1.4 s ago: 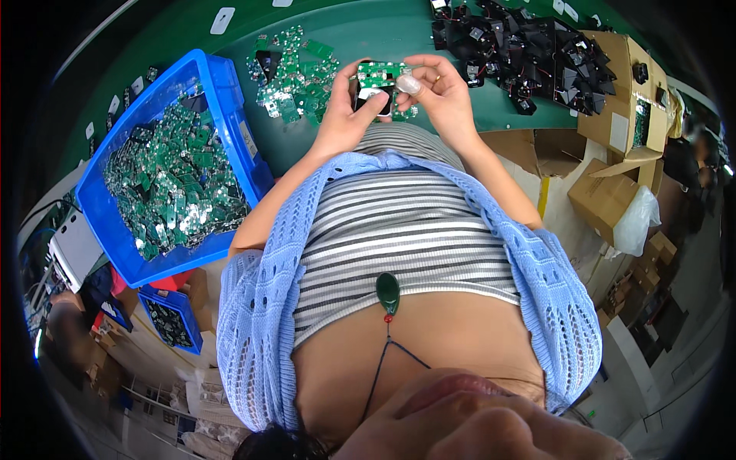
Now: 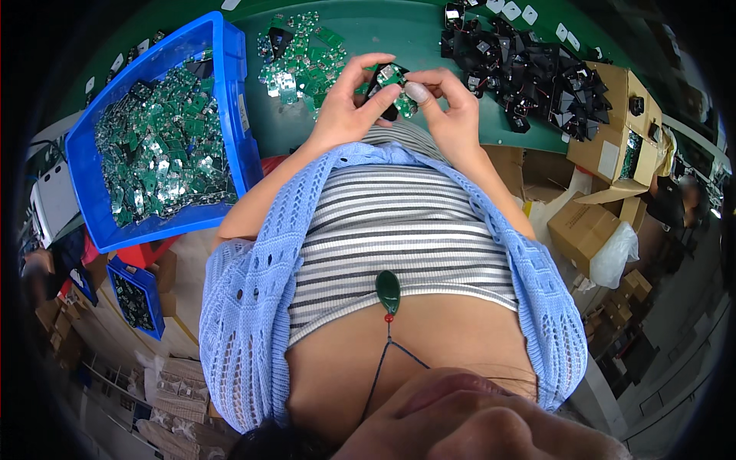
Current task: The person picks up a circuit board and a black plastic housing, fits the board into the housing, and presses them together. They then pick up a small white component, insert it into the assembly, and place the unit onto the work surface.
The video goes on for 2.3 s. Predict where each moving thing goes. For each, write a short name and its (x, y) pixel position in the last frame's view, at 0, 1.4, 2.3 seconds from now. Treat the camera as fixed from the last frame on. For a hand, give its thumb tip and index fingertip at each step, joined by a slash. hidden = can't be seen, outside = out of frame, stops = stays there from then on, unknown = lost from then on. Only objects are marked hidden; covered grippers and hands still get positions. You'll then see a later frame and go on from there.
green circuit board: (391, 77) (372, 74) (368, 77)
black plastic housing: (384, 91) (373, 69) (369, 67)
left hand: (398, 89)/(391, 58) (382, 69)/(389, 52) (382, 70)/(385, 55)
right hand: (409, 88)/(414, 71) (405, 64)/(408, 61) (391, 69)/(393, 66)

